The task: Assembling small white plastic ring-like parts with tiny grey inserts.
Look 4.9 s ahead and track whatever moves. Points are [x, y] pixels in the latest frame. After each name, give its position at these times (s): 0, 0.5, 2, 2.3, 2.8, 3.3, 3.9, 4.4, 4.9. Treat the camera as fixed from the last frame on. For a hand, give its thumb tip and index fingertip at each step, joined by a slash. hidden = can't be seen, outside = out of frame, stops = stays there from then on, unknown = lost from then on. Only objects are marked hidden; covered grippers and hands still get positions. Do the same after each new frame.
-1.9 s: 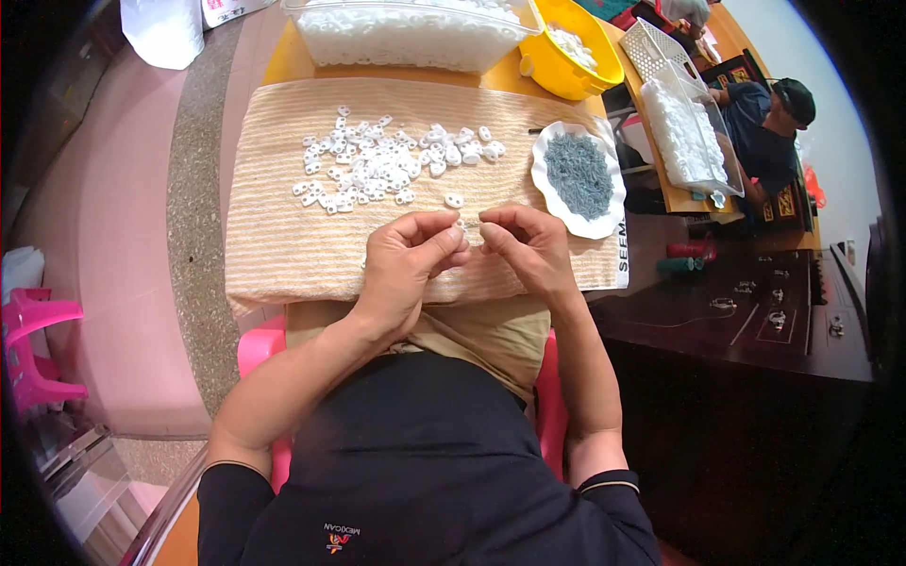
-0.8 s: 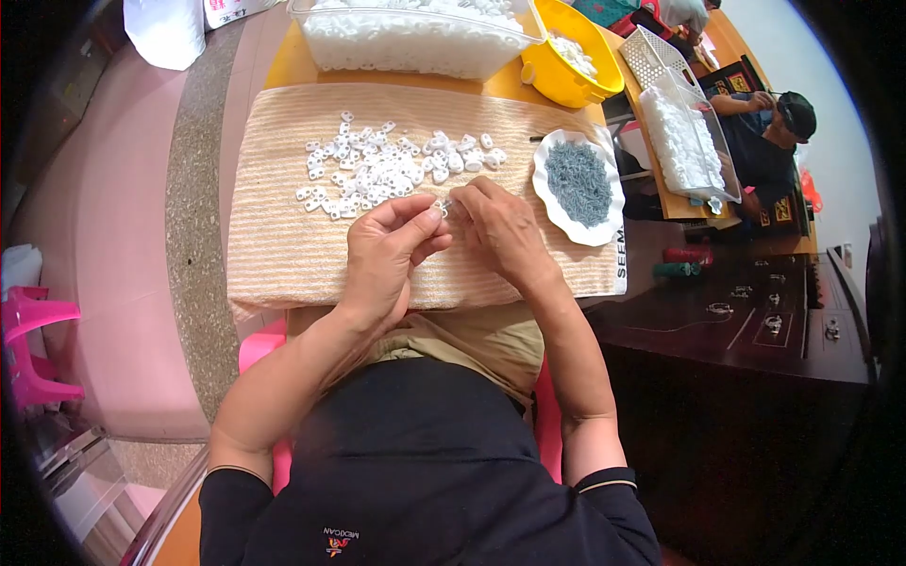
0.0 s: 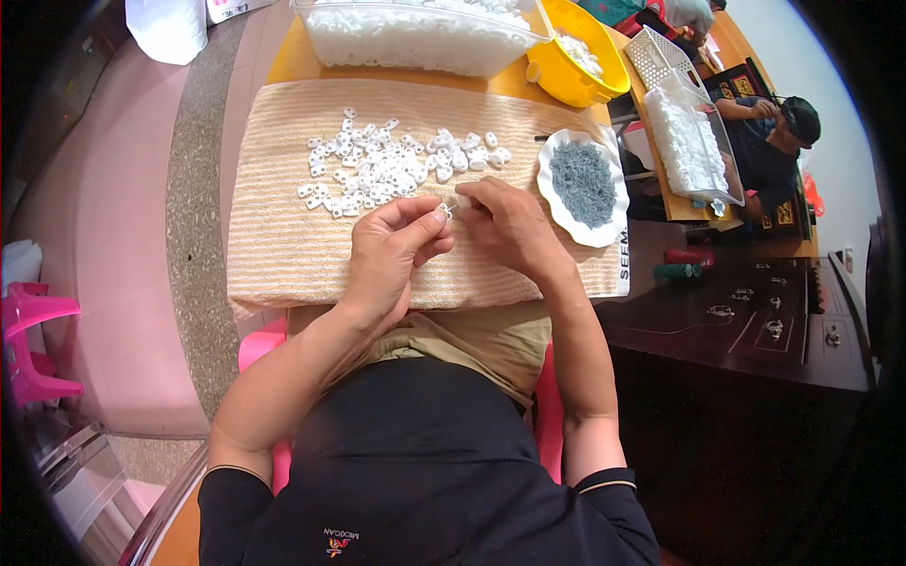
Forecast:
white two-hole plastic shell: [463, 202] [472, 210] [470, 217] [470, 218] [466, 223] [463, 224] [470, 225] stops
small white plastic ring insert: [446, 209] [448, 215] [454, 227] [455, 228] [455, 229] [456, 229] [463, 231] stops
left hand: [436, 213]/[438, 202] [441, 218]/[442, 209] [447, 227]/[449, 220] [447, 228]/[450, 221] [449, 228]/[451, 221] [452, 228]/[454, 223] [456, 229]/[458, 225] stops
right hand: [476, 210]/[467, 194] [475, 223]/[467, 201] [474, 231]/[464, 208] [474, 232]/[463, 209] [472, 237]/[461, 215] [470, 239]/[458, 214] [474, 239]/[462, 215] stops

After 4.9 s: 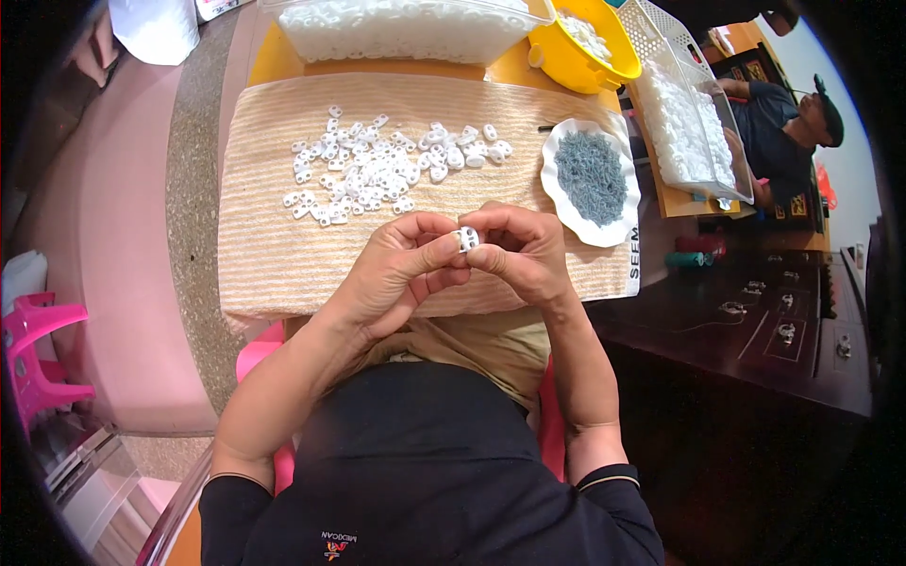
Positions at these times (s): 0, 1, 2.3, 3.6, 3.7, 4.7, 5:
white two-hole plastic shell: [474, 161] [474, 161] [477, 163] [467, 191] stops
left hand: [451, 237]/[456, 229] [451, 242]/[450, 247] [461, 240]/[457, 247] [465, 245]/[464, 250] [464, 243]/[463, 248] [460, 241]/[465, 241] [464, 246]/[471, 241]
right hand: [469, 255]/[461, 222] [461, 265]/[456, 236] [495, 173]/[493, 157] [485, 169]/[488, 162] [484, 172]/[486, 164] [477, 240]/[465, 235] [477, 239]/[471, 235]

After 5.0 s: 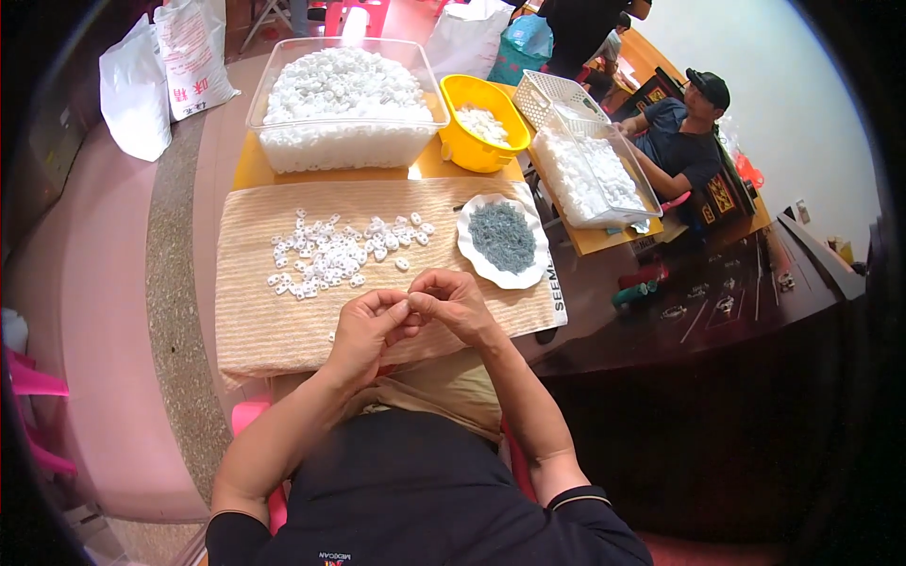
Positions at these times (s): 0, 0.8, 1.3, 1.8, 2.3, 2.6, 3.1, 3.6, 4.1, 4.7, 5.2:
tiny grey spring: hidden hidden hidden hidden hidden hidden hidden hidden hidden [452, 269] [417, 302]
left hand: [405, 302]/[411, 299] [394, 295]/[393, 286] [397, 302]/[398, 294] [402, 304]/[400, 297] [405, 305]/[403, 299] stops
right hand: [414, 296]/[410, 296] [407, 300]/[400, 289] [412, 313]/[412, 301] [490, 254]/[490, 245] [487, 250]/[485, 247] [486, 252]/[484, 252] [482, 255]/[481, 255] [477, 268]/[482, 260] [475, 264]/[482, 260] [460, 270]/[459, 265] [422, 307]/[419, 303]

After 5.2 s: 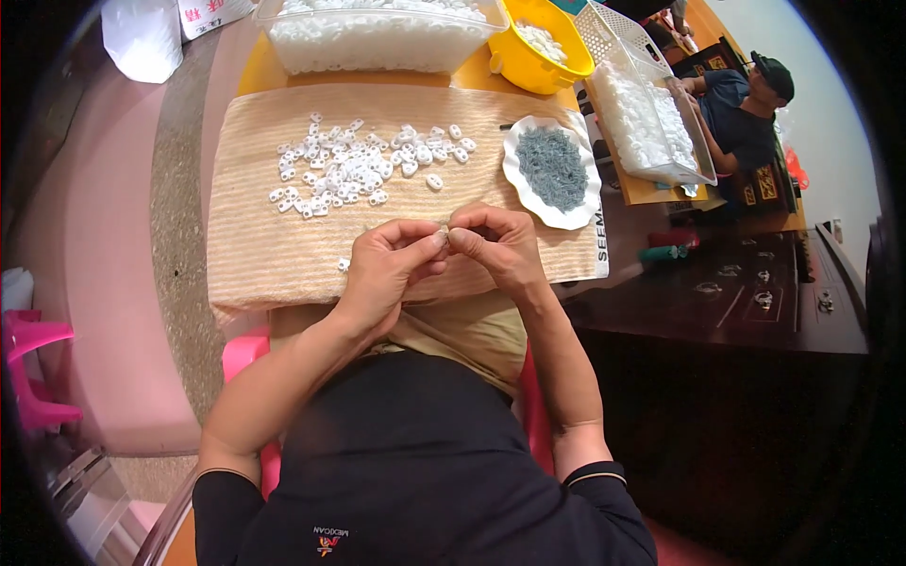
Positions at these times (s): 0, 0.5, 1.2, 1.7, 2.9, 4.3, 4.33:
small white plastic ring insert: [443, 235] [445, 238] [443, 236] [441, 236] [439, 241] [430, 220] [431, 219]
left hand: [436, 236]/[440, 231] [436, 235]/[438, 233] [436, 236]/[440, 232] [435, 237]/[439, 230] [440, 244]/[442, 235] [423, 224]/[424, 215] [423, 224]/[425, 215]
right hand: [454, 237]/[451, 232] [452, 242]/[451, 241] [456, 238]/[451, 235] [458, 238]/[453, 238] [447, 241]/[441, 245] [440, 193]/[444, 186] [439, 194]/[443, 187]

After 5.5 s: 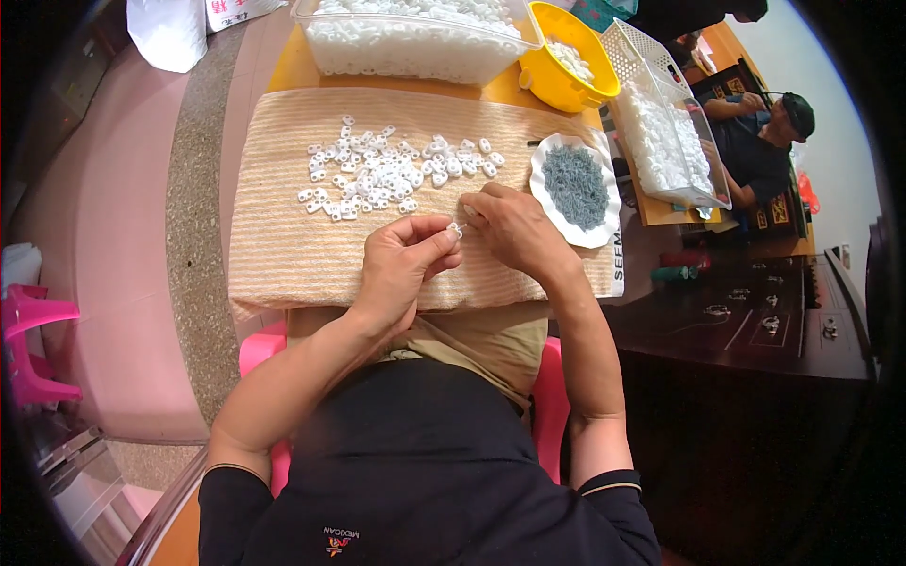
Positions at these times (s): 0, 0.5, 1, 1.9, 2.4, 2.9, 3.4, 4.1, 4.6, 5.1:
white two-hole plastic shell: [464, 209] [472, 221] [473, 229] [473, 231] [471, 235] [469, 237] [471, 241] [476, 243] [479, 246] [478, 250]
small white plastic ring insert: hidden [457, 232] [459, 234] [460, 237] [461, 239] [462, 241] [464, 246] [470, 248] hidden hidden
right hand: [479, 215]/[474, 206] [476, 234]/[471, 214] [477, 239]/[466, 217] [478, 242]/[466, 221] [476, 247]/[464, 225] [477, 249]/[462, 227] [472, 255]/[459, 234] [473, 259]/[465, 235] [473, 266]/[468, 238] [470, 272]/[464, 243]

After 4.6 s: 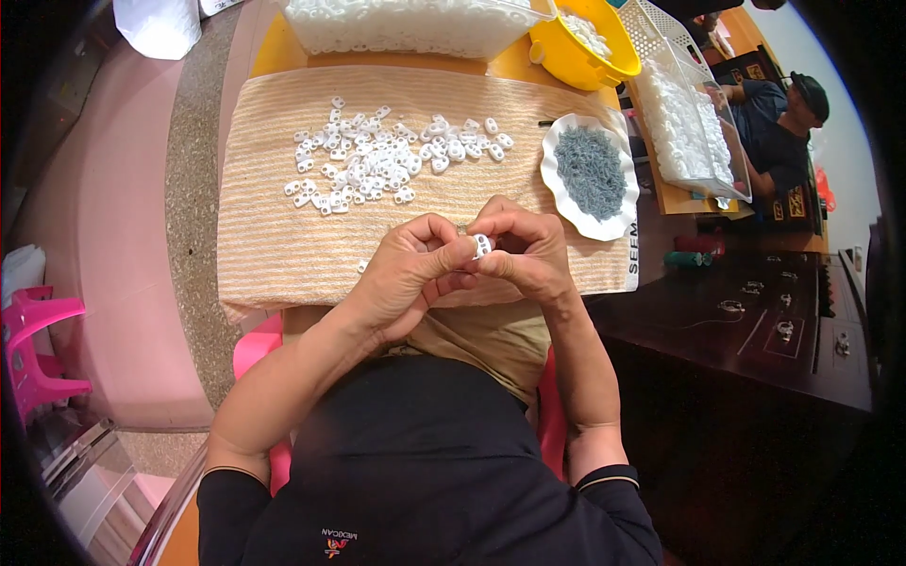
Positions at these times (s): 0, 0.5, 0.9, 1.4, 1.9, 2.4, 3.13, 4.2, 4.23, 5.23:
small white plastic ring insert: hidden hidden [498, 153] [498, 153] [494, 152] [491, 162] [455, 228] [455, 230] [455, 230] [461, 237]
white two-hole plastic shell: [504, 140] [504, 140] [504, 140] [504, 140] [504, 140] [504, 140] [504, 140] [488, 150] [488, 150] [473, 164]
left hand: [466, 240]/[459, 245] [465, 244]/[459, 252] [461, 228]/[462, 239] [461, 231]/[466, 237] [462, 231]/[466, 239] [459, 229]/[461, 234] [448, 218]/[456, 220] [455, 226]/[458, 222] stops
right hand: [475, 264]/[470, 233] [471, 273]/[465, 241] [474, 253]/[473, 240] [630, 59]/[630, 55] [501, 158]/[507, 150] [495, 169]/[505, 164] [466, 229]/[468, 219] [496, 158]/[496, 147] [493, 156]/[493, 144] [487, 152]/[489, 147]

